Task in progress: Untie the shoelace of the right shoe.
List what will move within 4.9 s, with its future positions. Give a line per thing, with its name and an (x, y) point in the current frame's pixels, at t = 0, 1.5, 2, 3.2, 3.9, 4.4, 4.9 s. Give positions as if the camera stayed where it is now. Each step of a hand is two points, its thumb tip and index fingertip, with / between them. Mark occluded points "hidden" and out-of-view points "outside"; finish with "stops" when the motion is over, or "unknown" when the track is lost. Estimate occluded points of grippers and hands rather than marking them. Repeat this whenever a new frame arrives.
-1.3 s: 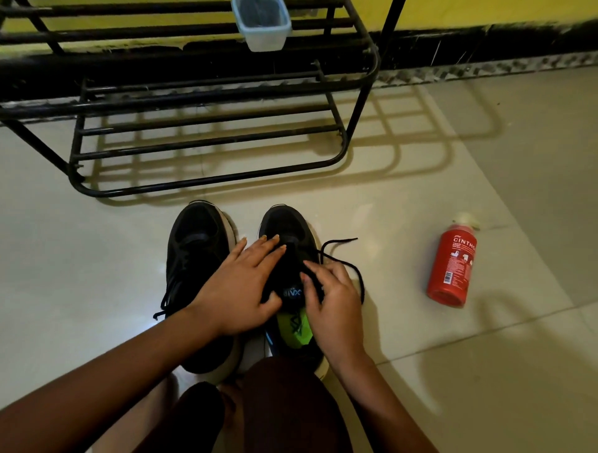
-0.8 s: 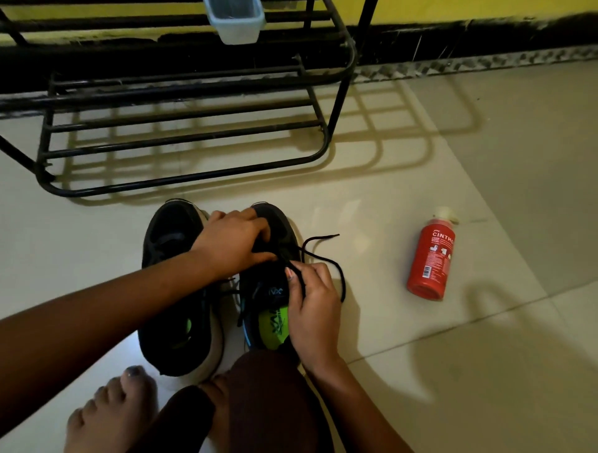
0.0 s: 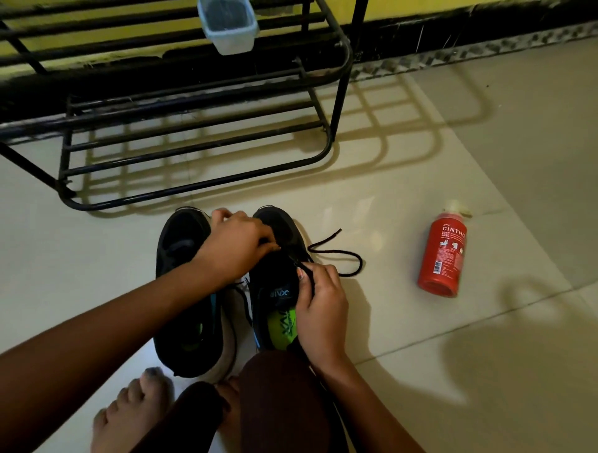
black shoelace: (306, 250) (278, 245) (273, 247) (250, 253) (248, 259) (246, 268) (234, 263)
left hand: (277, 241)/(275, 239) (266, 218)/(271, 226) (270, 237)/(266, 229) (258, 219)/(259, 230) (247, 237)/(249, 245) (250, 252)/(246, 251) (235, 204)/(233, 207)

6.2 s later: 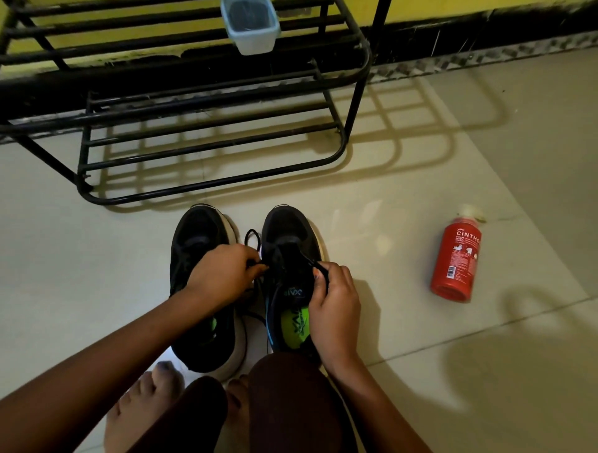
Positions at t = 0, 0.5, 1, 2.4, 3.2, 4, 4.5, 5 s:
black shoelace: (257, 263) (264, 243) (303, 248) (311, 252) (324, 255) (360, 292) (314, 315) (296, 318)
left hand: (267, 261)/(261, 262) (264, 225)/(281, 242) (299, 257)/(305, 268) (228, 234)/(233, 236) (235, 251)/(247, 252) (229, 265)/(237, 263) (256, 289)/(260, 254) (258, 301)/(284, 279)
right hand: (319, 270)/(314, 262) (308, 270)/(308, 256) (319, 223)/(308, 231) (404, 261)/(391, 264) (444, 256)/(428, 255) (443, 264)/(424, 272) (260, 301)/(244, 322) (266, 317)/(256, 350)

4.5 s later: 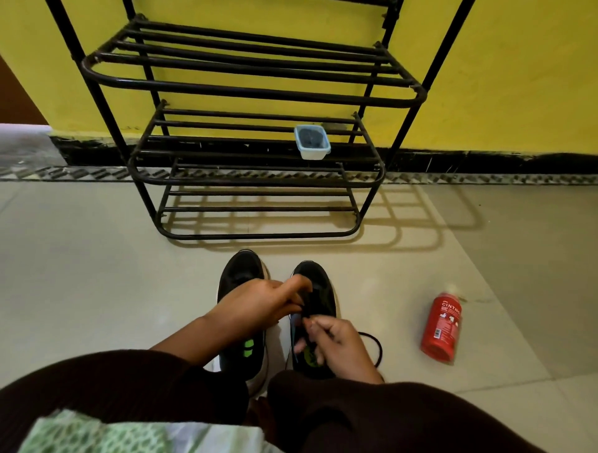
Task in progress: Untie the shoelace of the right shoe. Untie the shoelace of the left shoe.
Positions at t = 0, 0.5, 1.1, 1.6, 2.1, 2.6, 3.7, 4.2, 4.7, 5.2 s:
black sneaker with green insole: (314, 318) (314, 318) (314, 318) (314, 318) (314, 318) (314, 318) (314, 318) (314, 318) (309, 319) (300, 315)
black shoelace: (341, 332) (326, 334) (381, 288) (345, 306) (340, 286) (273, 280) (373, 300) (371, 316) (375, 321) (375, 321)
left hand: (301, 309)/(313, 282) (300, 319)/(320, 306) (264, 267)/(271, 264) (292, 323)/(299, 307) (317, 292)/(319, 309) (250, 236)/(260, 253) (287, 284)/(289, 277) (278, 299)/(277, 277) (234, 329)/(234, 281) (241, 329)/(244, 284)
right hand: (303, 318)/(291, 331) (305, 332)/(298, 351) (407, 275)/(406, 307) (380, 240)/(384, 280) (357, 246)/(351, 267) (297, 290)/(295, 306) (383, 312)/(382, 304) (368, 340)/(366, 329) (327, 325)/(325, 299) (282, 305)/(279, 289)

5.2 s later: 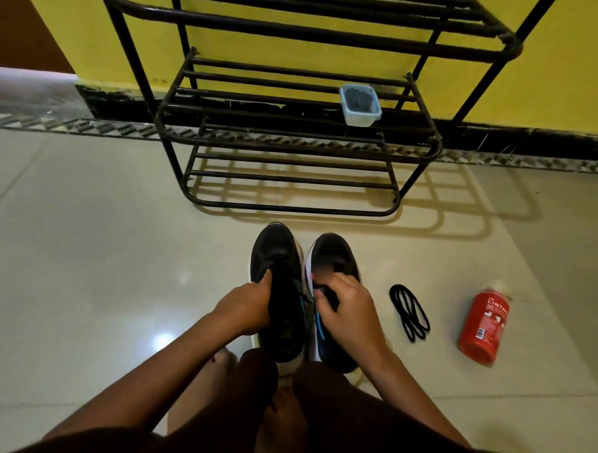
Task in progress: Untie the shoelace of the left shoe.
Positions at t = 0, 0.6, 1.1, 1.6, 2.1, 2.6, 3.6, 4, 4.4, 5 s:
black sneaker with green insole: (335, 301) (325, 290) stops
black shoelace: (283, 276) (246, 266) (220, 253) (244, 254) (243, 251) (234, 259) (237, 258) (234, 251) (247, 260) (211, 243)
left hand: (268, 307)/(273, 260) (273, 276)/(277, 273) (250, 247)/(254, 267) (245, 260)/(210, 232) (277, 270)/(276, 276) (264, 272)/(245, 249) (262, 277)/(260, 276) (279, 267)/(276, 280) (276, 272)/(279, 273) (240, 239)/(245, 252)
right hand: (315, 288)/(312, 270) (285, 286)/(279, 278) (291, 291)/(286, 292) (327, 252)/(320, 235) (297, 285)/(306, 273) (285, 304)/(292, 297) (288, 307)/(293, 302) stops

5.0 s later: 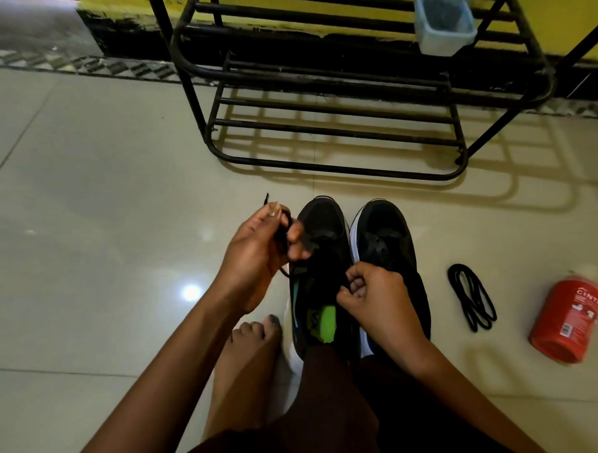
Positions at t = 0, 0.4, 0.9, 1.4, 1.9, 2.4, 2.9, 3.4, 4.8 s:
black shoelace: (294, 248) (323, 267) (278, 258) (299, 265) (306, 263) (316, 262) (365, 262) (336, 257) (304, 259)
left hand: (283, 207)/(290, 225) (330, 277)/(325, 273) (257, 231)/(258, 225) (312, 283)/(302, 280) (307, 283)/(303, 282) (308, 283)/(306, 282) (306, 282)/(304, 283) (318, 270)/(323, 251) (291, 250)/(293, 257)
right hand: (337, 287)/(342, 289) (339, 287)/(342, 288) (337, 285)/(343, 289) (320, 274)/(327, 271) (322, 275)/(325, 263) (321, 278)/(324, 258) (437, 244)/(437, 237) (343, 276)/(342, 276) (346, 276)/(350, 286)

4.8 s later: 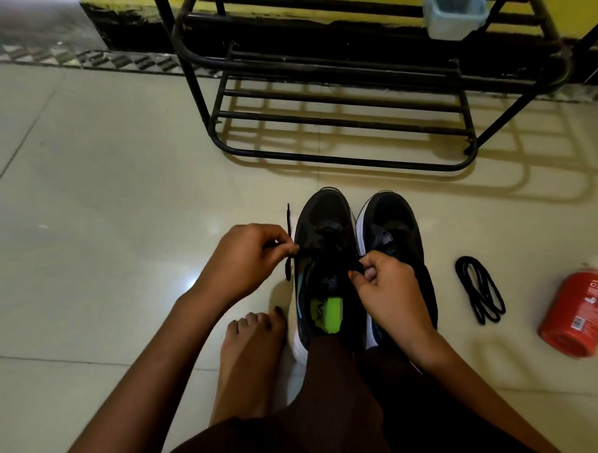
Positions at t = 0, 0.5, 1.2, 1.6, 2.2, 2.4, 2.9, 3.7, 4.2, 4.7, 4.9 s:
black shoelace: (308, 250) (267, 255) (298, 252) (300, 251) (329, 247) (333, 245) (318, 244) (325, 245) (310, 240) (313, 242) (286, 229)
left hand: (295, 241)/(297, 249) (204, 227)/(211, 219) (315, 269)/(309, 264) (314, 272)/(309, 266) (311, 271)/(307, 268) (311, 272)/(308, 268) (325, 264)/(326, 238) (310, 261)/(323, 257) (314, 214)/(303, 220) (319, 228)/(321, 248) (279, 185)/(290, 201)
right hand: (351, 268)/(355, 278) (351, 269)/(356, 278) (358, 228)/(357, 237) (324, 269)/(327, 242) (419, 207)/(422, 204) (449, 198)/(461, 185) (377, 246)/(391, 218) (348, 273)/(354, 280) (349, 268)/(351, 271) (350, 272)/(355, 278) (350, 274)/(356, 279)

